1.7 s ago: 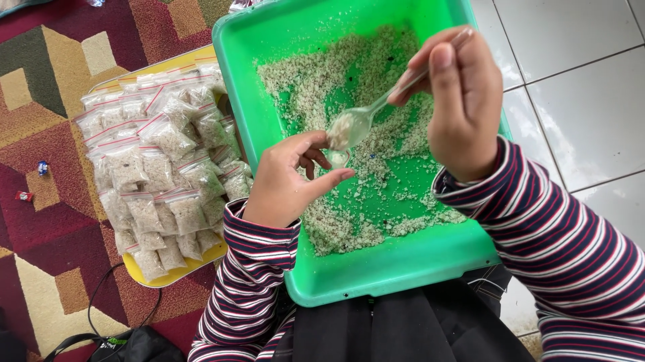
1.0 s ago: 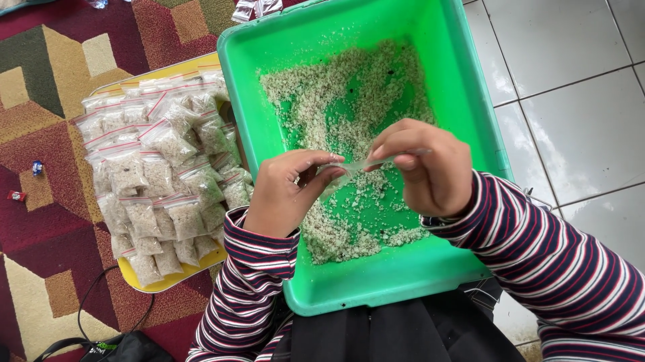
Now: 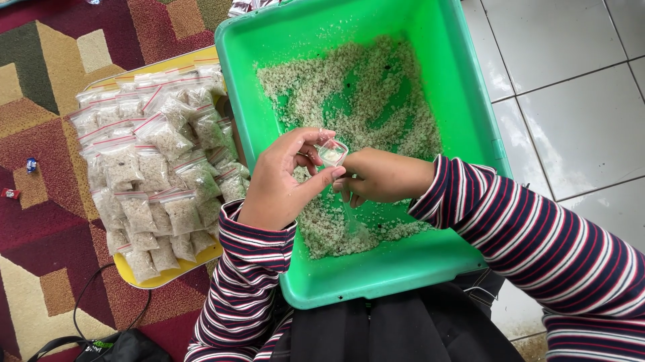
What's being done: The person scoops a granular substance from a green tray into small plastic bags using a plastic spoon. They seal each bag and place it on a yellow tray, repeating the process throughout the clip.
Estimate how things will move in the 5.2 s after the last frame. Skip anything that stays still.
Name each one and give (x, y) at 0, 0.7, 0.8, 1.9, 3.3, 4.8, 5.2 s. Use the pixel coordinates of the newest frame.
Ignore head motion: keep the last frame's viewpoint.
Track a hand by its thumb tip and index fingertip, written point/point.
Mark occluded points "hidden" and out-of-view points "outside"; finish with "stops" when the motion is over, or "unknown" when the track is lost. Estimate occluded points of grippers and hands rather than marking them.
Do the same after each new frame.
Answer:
clear plastic spoon: (352, 213) (349, 210) (350, 212) (347, 207) (328, 218) (328, 197) (354, 162)
small zip bag with red seal: (332, 155) (335, 159) (336, 159) (334, 158) (326, 152) (318, 143) (319, 143)
left hand: (342, 170)/(332, 133) (344, 174)/(337, 138) (345, 174)/(338, 138) (345, 173)/(337, 136) (338, 169)/(324, 128) (331, 154)/(302, 111) (332, 156)/(303, 114)
right hand: (340, 183)/(342, 195) (341, 179)/(346, 194) (341, 180)/(348, 195) (340, 179)/(346, 194) (328, 180)/(328, 195) (327, 166)/(328, 179) (356, 117)/(355, 132)

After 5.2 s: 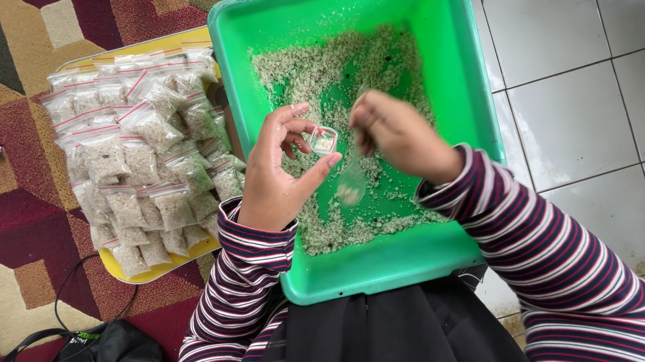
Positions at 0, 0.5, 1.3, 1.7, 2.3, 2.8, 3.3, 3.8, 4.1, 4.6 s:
clear plastic spoon: (355, 159) (386, 141) (347, 208) (344, 178) (417, 92) (411, 138) (388, 145) (377, 166) (374, 160) (371, 154)
small zip bag with red seal: (322, 142) (339, 153) (342, 182) (329, 162) (337, 155) (339, 153) (337, 155) (348, 176) (350, 168) (346, 160)
left hand: (336, 155)/(306, 110) (352, 172)/(330, 124) (350, 193)/(344, 167) (336, 180)/(326, 139) (343, 172)/(325, 131) (346, 171)/(329, 129) (321, 149)/(326, 134) (337, 168)/(337, 156) (358, 182)/(345, 159) (355, 178)/(343, 161)
right hand: (358, 112)/(356, 127) (431, 139)/(419, 127) (328, 163)/(326, 169) (343, 130)/(340, 148) (482, 41)/(445, 55) (481, 140)/(434, 125) (370, 161)/(352, 138) (350, 203)/(348, 191) (348, 180)/(371, 178) (346, 180)/(366, 176)

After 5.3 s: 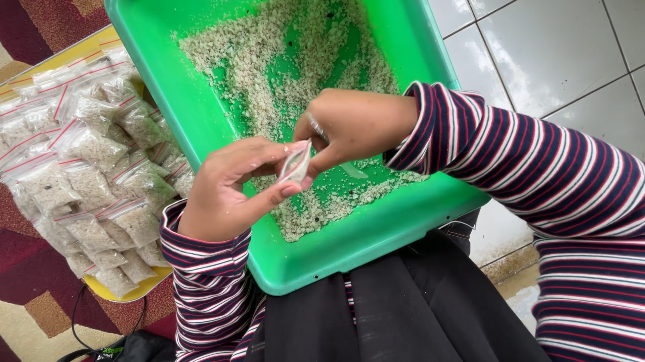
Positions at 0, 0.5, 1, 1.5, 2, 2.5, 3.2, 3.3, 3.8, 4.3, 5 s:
clear plastic spoon: (322, 134) (315, 124) (286, 99) (292, 182) (294, 180) (312, 50) (307, 52) (299, 70) (286, 188) (301, 73) (336, 101)
small zip bag with red seal: (295, 166) (288, 161) (264, 143) (272, 144) (276, 147) (288, 154) (277, 155) (276, 154) (268, 147) (280, 152) (276, 145)
left hand: (300, 182)/(300, 148) (304, 180)/(296, 146) (287, 150)/(266, 127) (297, 154)/(277, 133) (300, 166)/(272, 127) (309, 175)/(292, 142) (299, 168)/(279, 140) (298, 167)/(279, 137) (292, 157)/(266, 131) (301, 164)/(277, 141) (292, 151)/(275, 134)
right hand: (299, 177)/(328, 157) (295, 166)/(303, 147) (270, 97)/(278, 99) (291, 177)/(305, 173) (278, 139)/(298, 147) outside/(325, 25) (313, 27)/(316, 44) (291, 54)/(293, 60) (287, 175)/(294, 178) (309, 24)/(297, 46) (355, 108)/(327, 96)

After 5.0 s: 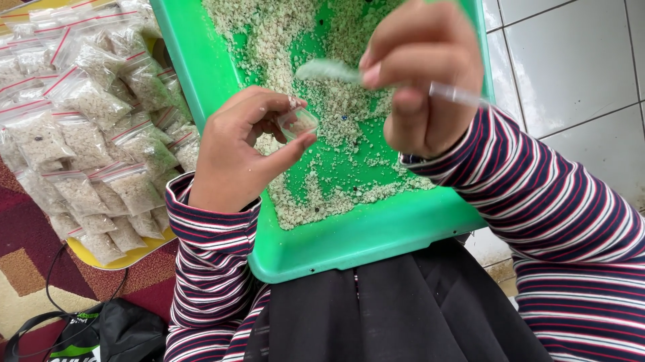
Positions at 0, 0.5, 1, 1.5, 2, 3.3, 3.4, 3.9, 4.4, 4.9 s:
clear plastic spoon: (388, 82) (332, 99) (325, 111) (328, 109) (360, 64) (345, 84) (343, 87) (359, 67) (364, 60) (351, 75)
small zip bag with red seal: (297, 124) (292, 116) (295, 118) (299, 114) (286, 110) (294, 117) (293, 116) (298, 108) (294, 101) (292, 102)
left hand: (314, 133)/(298, 112) (273, 105)/(280, 97) (282, 108)/(278, 113) (283, 110)/(271, 115) (272, 103)/(263, 107) (281, 115)/(281, 115) (282, 112)/(278, 115) (284, 107)/(271, 115) (312, 126)/(290, 93) (307, 122)/(296, 107)
right hand: (414, 93)/(375, 76) (302, 132)/(322, 128) (296, 162)/(311, 135) (290, 146)/(316, 134) (304, 86)/(314, 84) (295, 106)/(302, 109) (292, 110)/(298, 109) (301, 97)/(309, 96) (306, 93)/(311, 91) (301, 126)/(348, 101)

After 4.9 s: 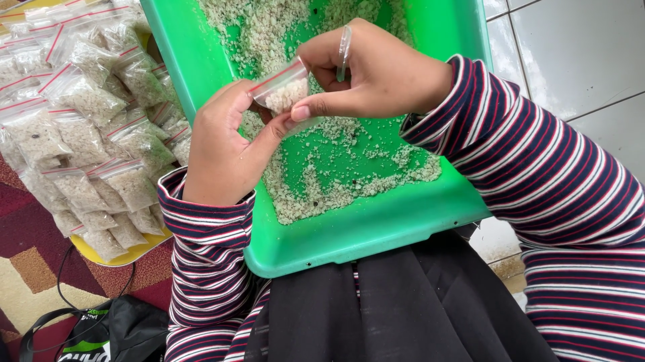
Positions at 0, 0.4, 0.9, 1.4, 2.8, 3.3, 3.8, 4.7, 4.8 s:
clear plastic spoon: (343, 60) (347, 56) (334, 85) (332, 94) (373, 42) (371, 37) (384, 30) (392, 20) (397, 4)
small zip bag with red seal: (282, 90) (286, 96) (294, 90) (290, 96) (299, 93) (302, 72) (313, 74) (307, 87) (308, 90)
left hand: (298, 111)/(288, 96) (281, 98)/(288, 88) (299, 111)/(287, 102) (284, 98)/(276, 115) (316, 126)/(287, 133) (304, 115)/(286, 129) (321, 128)/(303, 81) (308, 114)/(274, 134) (308, 116)/(276, 136)
right hand: (293, 116)/(341, 88) (290, 95)/(325, 98) (292, 126)/(315, 119) (300, 136)/(317, 127) (315, 76)/(313, 71) (296, 73)/(344, 74) (306, 74)/(336, 77) (316, 43)/(325, 47) (325, 27)/(335, 31)

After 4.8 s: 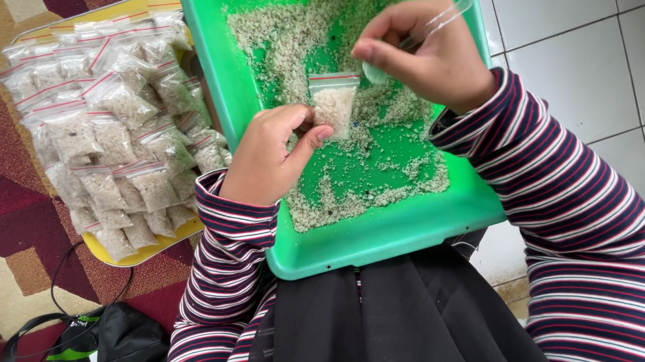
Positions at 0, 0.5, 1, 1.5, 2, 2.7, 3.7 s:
clear plastic spoon: (415, 38) (414, 55) (412, 43) (419, 30) (387, 58) hidden hidden
small zip bag with red seal: (333, 106) (334, 106) (334, 107) (331, 104) (304, 100) (96, 184) (94, 162)
left hand: (332, 128)/(300, 144) (332, 130)/(303, 146) (331, 130)/(300, 146) (329, 129)/(304, 145) (298, 139)/(288, 113) (92, 215)/(90, 211) (97, 173)/(98, 180)
right hand: (352, 53)/(359, 57) (347, 58)/(346, 59) (362, 50)/(353, 57) (368, 29)/(370, 27) (316, 81)/(326, 81) (101, 161)/(126, 152) (99, 141)/(107, 132)

